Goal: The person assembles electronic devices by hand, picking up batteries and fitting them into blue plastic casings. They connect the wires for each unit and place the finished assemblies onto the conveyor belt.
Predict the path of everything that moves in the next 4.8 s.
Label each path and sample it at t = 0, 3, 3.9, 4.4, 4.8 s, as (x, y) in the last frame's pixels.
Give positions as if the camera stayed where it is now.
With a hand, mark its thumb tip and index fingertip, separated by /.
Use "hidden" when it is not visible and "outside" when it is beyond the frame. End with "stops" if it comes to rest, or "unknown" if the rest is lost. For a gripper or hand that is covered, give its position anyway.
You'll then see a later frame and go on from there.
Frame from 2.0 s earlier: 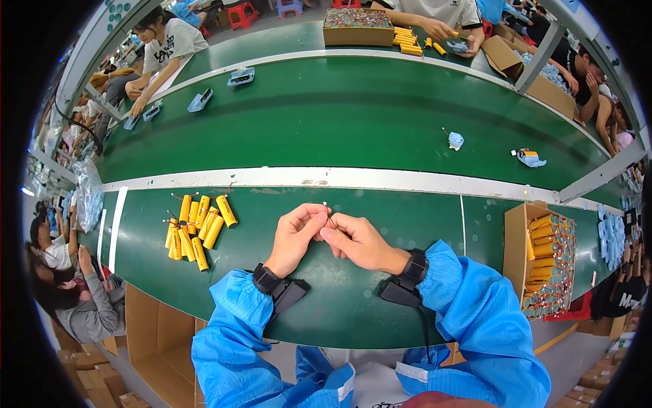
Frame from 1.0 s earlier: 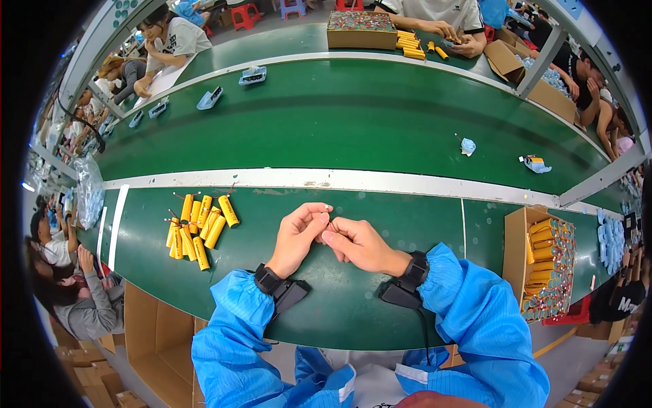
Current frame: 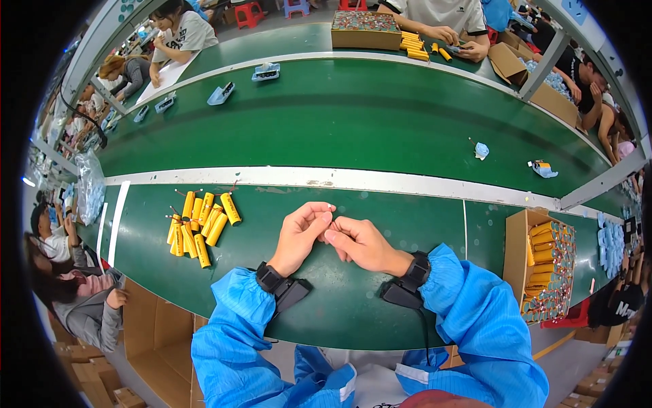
light blue plastic casing: (221, 94) (221, 94) (221, 94) (256, 91) (280, 93)
left hand: (326, 215)/(333, 207) (327, 216)/(322, 219) (335, 163)/(334, 161) (263, 101)/(240, 97) (276, 104)/(249, 87)

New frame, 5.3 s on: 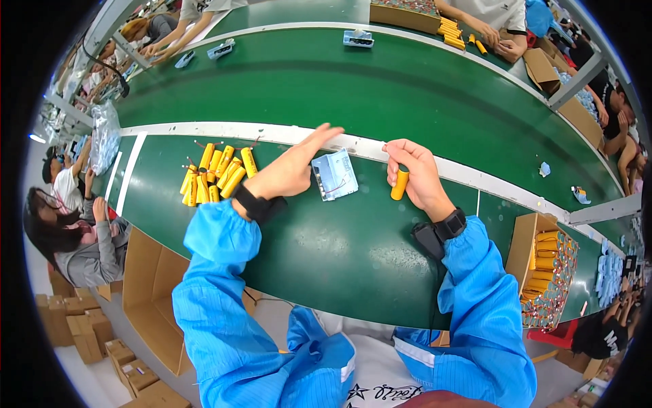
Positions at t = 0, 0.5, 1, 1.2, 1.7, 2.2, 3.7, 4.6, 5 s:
yellow battery with wire lead: (399, 185) (396, 193) (398, 209) hidden hidden hidden hidden (406, 199) (401, 188)
light blue plastic casing: (334, 174) (361, 175) (367, 181) (367, 181) (368, 186) (372, 184) (372, 184) (381, 184) (381, 185)
left hand: (324, 172)/(335, 130) (358, 174)/(331, 158) (366, 190)/(345, 160) (365, 193)/(343, 158) (363, 196)/(345, 160) (366, 195)/(350, 161) (366, 193)/(360, 176) (376, 192)/(362, 175) (377, 191)/(362, 173)
right hand: (393, 146)/(386, 150) (384, 155)/(379, 158) (373, 172)/(372, 174) (370, 174)/(371, 177) (373, 175)/(374, 175) (373, 182)/(375, 178) (372, 180)/(373, 180) (405, 210)/(408, 191) (396, 200)/(405, 176)

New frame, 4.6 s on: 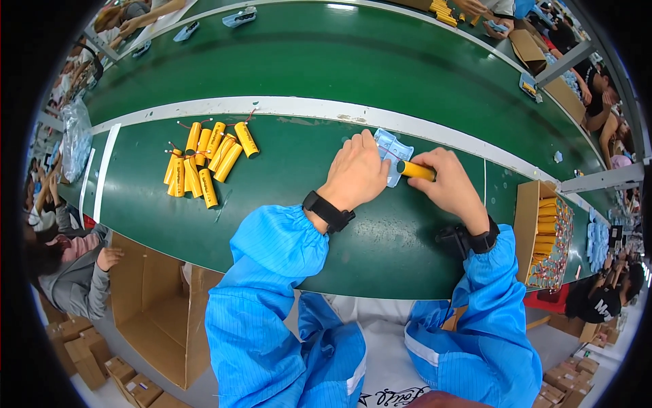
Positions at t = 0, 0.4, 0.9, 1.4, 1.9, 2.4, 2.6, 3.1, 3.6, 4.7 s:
yellow battery with wire lead: (416, 170) (412, 159) (394, 138) (392, 150) (391, 150) (386, 148) (384, 148) (385, 141) (378, 150) (354, 59)
light blue plastic casing: (391, 155) (391, 156) (392, 154) (380, 149) (382, 147) (382, 148) (379, 147) (378, 145) (384, 156) (361, 66)
left hand: (384, 164)/(368, 147) (385, 163)/(368, 145) (382, 162)/(367, 144) (368, 174)/(364, 144) (361, 174)/(369, 155) (357, 173)/(367, 149) (362, 172)/(367, 144) (375, 159)/(365, 141) (373, 163)/(361, 141) (357, 72)/(336, 71)
right hand: (415, 181)/(416, 161) (408, 171)/(415, 146) (383, 154)/(393, 130) (377, 167)/(378, 151) (374, 168)/(377, 148) (369, 171)/(380, 143) (370, 170)/(379, 143) (369, 171)/(378, 146) (386, 161)/(391, 139) (408, 129)/(409, 133)

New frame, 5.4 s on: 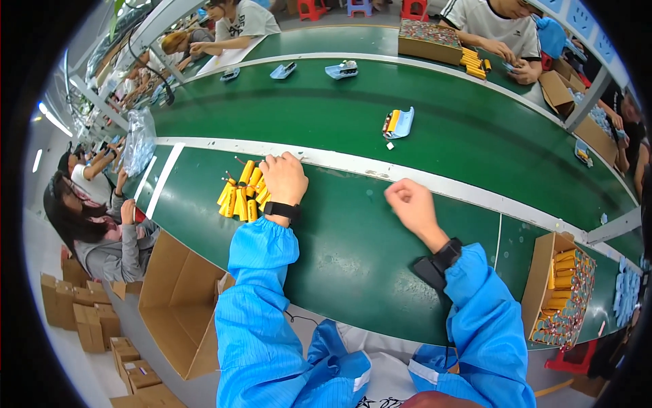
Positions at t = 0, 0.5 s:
yellow battery with wire lead: (345, 182) (393, 183)
left hand: (298, 168)/(287, 163) (387, 169)/(384, 166)
right hand: (394, 191)/(395, 193) (386, 189)/(387, 181)

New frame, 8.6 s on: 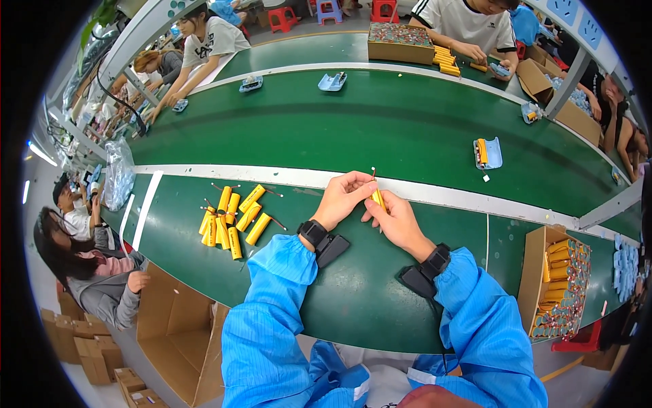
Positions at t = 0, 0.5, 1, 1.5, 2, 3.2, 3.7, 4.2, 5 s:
yellow battery with wire lead: (378, 200) (377, 200) (379, 200) (408, 185) (410, 187) (422, 200) (412, 214) (411, 222) (408, 238)
light blue plastic casing: (332, 82) (332, 82) (332, 82) (332, 82) (353, 88) (393, 203) (386, 209) (387, 208) (389, 204)
left hand: (373, 185)/(374, 182) (372, 185)/(373, 182) (374, 181)/(377, 176) (343, 109)/(342, 95) (340, 99)/(341, 95) (387, 208)/(380, 187) (387, 181)/(383, 179) (386, 187)/(378, 175) (384, 208)/(376, 193)
right hand: (368, 202)/(367, 205) (368, 202)/(367, 206) (373, 197)/(370, 197) (404, 175)/(404, 161) (404, 168)/(398, 165) (414, 166)/(408, 173) (395, 181)/(391, 188) (396, 180)/(394, 186) (386, 197)/(385, 199)

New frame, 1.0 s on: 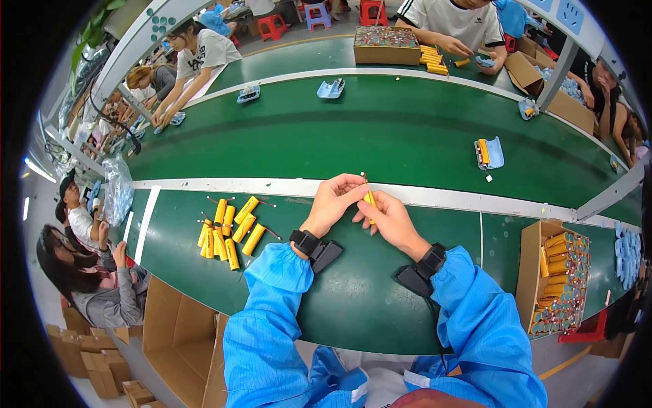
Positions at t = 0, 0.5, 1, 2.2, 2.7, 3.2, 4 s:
yellow battery with wire lead: (370, 205) (398, 189) (399, 190) (412, 203) (402, 218) (402, 226) (401, 241)
light blue plastic casing: (330, 89) (330, 89) (340, 94) (383, 207) (375, 215) (378, 213) (380, 208)
left hand: (364, 186)/(366, 181) (332, 115)/(330, 102) (329, 106)/(330, 101) (378, 213)/(370, 192) (375, 186)/(372, 184) (375, 192)/(367, 181) (375, 213)/(367, 198)
right hand: (363, 203)/(361, 202) (393, 179)/(393, 164) (393, 172)/(387, 169) (402, 170)/(397, 176) (383, 185)/(380, 193) (385, 185)/(384, 190) (377, 202)/(376, 203)

